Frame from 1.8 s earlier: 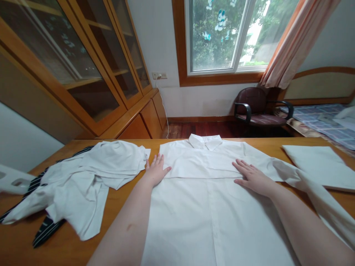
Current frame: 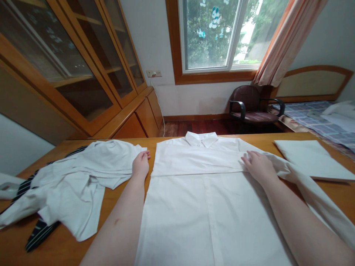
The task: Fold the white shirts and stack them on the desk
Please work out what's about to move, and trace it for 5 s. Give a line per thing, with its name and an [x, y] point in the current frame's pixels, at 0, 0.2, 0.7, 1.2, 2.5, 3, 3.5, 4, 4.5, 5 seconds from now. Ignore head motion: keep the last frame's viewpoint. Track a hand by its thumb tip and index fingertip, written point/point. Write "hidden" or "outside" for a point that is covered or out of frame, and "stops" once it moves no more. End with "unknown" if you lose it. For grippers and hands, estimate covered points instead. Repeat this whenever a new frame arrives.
left hand: [145, 154]/[149, 151] [149, 155]/[152, 152] [163, 159]/[161, 151] [166, 161]/[164, 151] [172, 166]/[169, 155] [173, 165]/[164, 152] unknown
right hand: [243, 157]/[247, 153] [245, 158]/[248, 157] [248, 156]/[248, 150] [253, 156]/[251, 152] [243, 155]/[245, 151] [227, 167]/[226, 157] [286, 155]/[289, 152] [322, 189]/[322, 191] [218, 179]/[210, 178] [239, 160]/[236, 162]

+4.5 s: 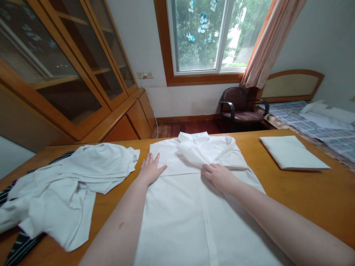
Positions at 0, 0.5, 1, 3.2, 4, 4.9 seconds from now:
left hand: [166, 165]/[158, 154] [172, 167]/[167, 162] [182, 161]/[178, 153] [190, 172]/[191, 158] [191, 173]/[191, 154] [159, 159]/[163, 157]
right hand: [210, 176]/[203, 175] [229, 157]/[227, 158] [225, 165]/[221, 154] [230, 130]/[230, 131] [230, 151]/[228, 143] [233, 146]/[230, 146]

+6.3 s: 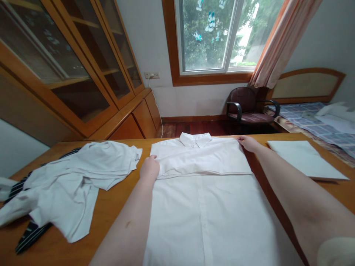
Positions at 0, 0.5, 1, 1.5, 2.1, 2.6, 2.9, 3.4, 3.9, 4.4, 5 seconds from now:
left hand: [154, 162]/[156, 157] [152, 163]/[156, 157] [152, 162]/[154, 155] [153, 162]/[155, 155] [153, 162]/[155, 155] [153, 162]/[155, 155] [152, 162]/[153, 155] [175, 165]/[172, 155] [175, 164]/[172, 155] [220, 172]/[215, 159] [171, 171]/[170, 161]

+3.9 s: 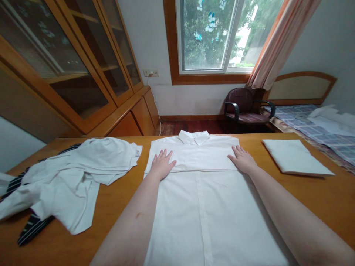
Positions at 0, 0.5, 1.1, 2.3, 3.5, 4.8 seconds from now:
left hand: [175, 161]/[171, 152] [218, 168]/[213, 156] [171, 167]/[169, 157] [175, 150]/[169, 143] [155, 146]/[146, 141] [147, 145]/[147, 141]
right hand: [229, 154]/[233, 147] [228, 154]/[233, 146] [228, 154]/[233, 147] [229, 155]/[233, 147] [232, 142]/[236, 137] [253, 140]/[251, 141]

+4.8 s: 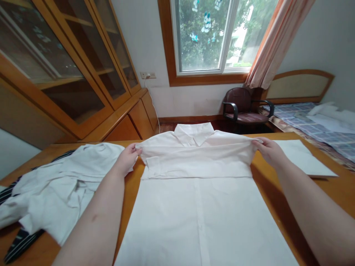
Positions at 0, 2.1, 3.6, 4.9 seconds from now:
white collared shirt: [198, 196] [201, 207] stops
left hand: [143, 150]/[143, 146] [147, 155]/[146, 155] unknown
right hand: [252, 142]/[250, 143] [249, 151]/[250, 156] [242, 158]/[241, 159] [222, 164]/[222, 152]

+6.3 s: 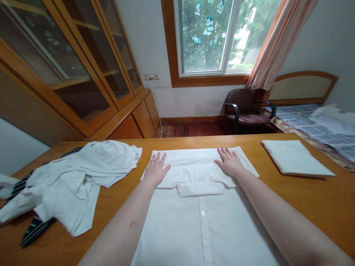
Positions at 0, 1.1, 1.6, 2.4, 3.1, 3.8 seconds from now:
left hand: [169, 166]/[164, 155] [188, 197]/[193, 187] [188, 201]/[192, 182] [191, 196]/[196, 189] [174, 176]/[175, 171] [147, 163]/[146, 160]
right hand: [216, 160]/[219, 150] [218, 192]/[212, 189] [219, 190]/[216, 186] [210, 194]/[203, 181] [213, 191]/[209, 175] [219, 181]/[220, 169]

